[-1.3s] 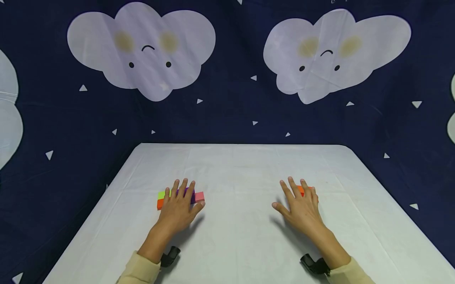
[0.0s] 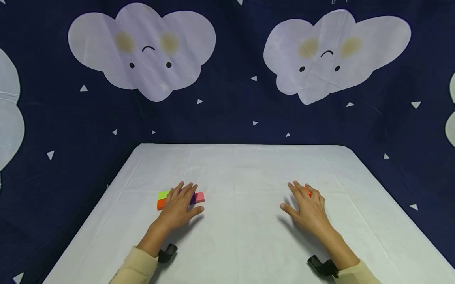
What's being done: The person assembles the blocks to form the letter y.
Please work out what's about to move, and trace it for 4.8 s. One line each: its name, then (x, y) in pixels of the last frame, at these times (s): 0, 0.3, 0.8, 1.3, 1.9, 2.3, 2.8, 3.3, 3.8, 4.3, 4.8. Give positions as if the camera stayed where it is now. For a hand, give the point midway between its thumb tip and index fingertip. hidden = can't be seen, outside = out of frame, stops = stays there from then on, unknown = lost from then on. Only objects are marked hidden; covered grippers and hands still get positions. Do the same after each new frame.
right hand: (286, 195) (288, 195) (293, 196) (295, 196) (300, 196) (305, 196) (309, 195) (314, 196) (315, 199) stops

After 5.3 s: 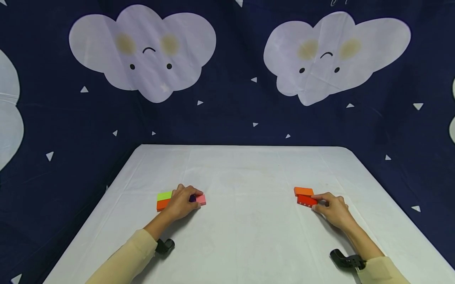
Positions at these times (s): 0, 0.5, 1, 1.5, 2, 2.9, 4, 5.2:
small pink block: (201, 200) (205, 200) (213, 202) (219, 204) (224, 206) (233, 208) (239, 206) (239, 208)
red rectangular block: (307, 201) (300, 198) (291, 196) (280, 196) (271, 196) (259, 196) (257, 200) (256, 200)
left hand: (202, 200) (207, 200) (215, 201) (220, 205) (226, 206) (234, 208) stops
right hand: (315, 203) (309, 200) (298, 197) (288, 197) (277, 197) (265, 197) stops

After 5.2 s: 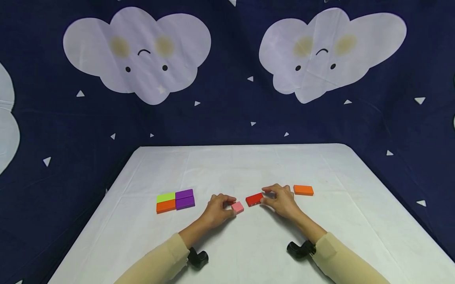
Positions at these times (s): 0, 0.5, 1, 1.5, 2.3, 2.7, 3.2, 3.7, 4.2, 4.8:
left hand: (236, 207) (236, 207) (237, 208) (238, 208) (241, 208) (242, 207) (243, 207) (243, 207) (241, 204) (243, 199)
right hand: (263, 196) (260, 198) (260, 197) (259, 196) (257, 194) (255, 193) (255, 193) (254, 193) (256, 190) (266, 186)

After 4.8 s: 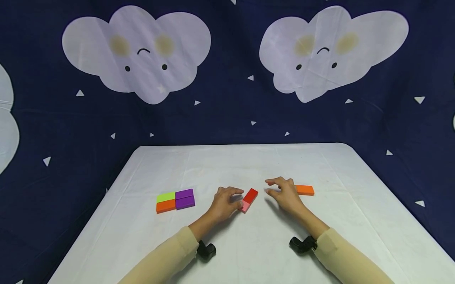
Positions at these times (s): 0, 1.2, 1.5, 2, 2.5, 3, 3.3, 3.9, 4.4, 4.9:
orange rectangular block: (305, 190) (305, 190) (305, 190) (305, 190) (302, 190) (302, 190) (300, 189) (285, 187) (274, 185) (266, 186)
right hand: (266, 186) (294, 181) (300, 181) (305, 184) (306, 188) (306, 189) (304, 188) (288, 183) (277, 183) (269, 184)

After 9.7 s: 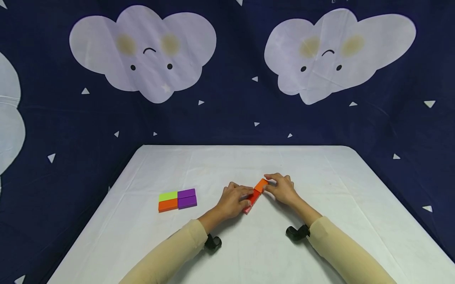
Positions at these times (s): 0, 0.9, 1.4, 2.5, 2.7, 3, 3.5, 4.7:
left hand: (253, 197) (221, 192) (200, 189) (171, 201) (178, 200) (183, 200) (184, 204) (187, 202)
right hand: (265, 182) (256, 191) stops

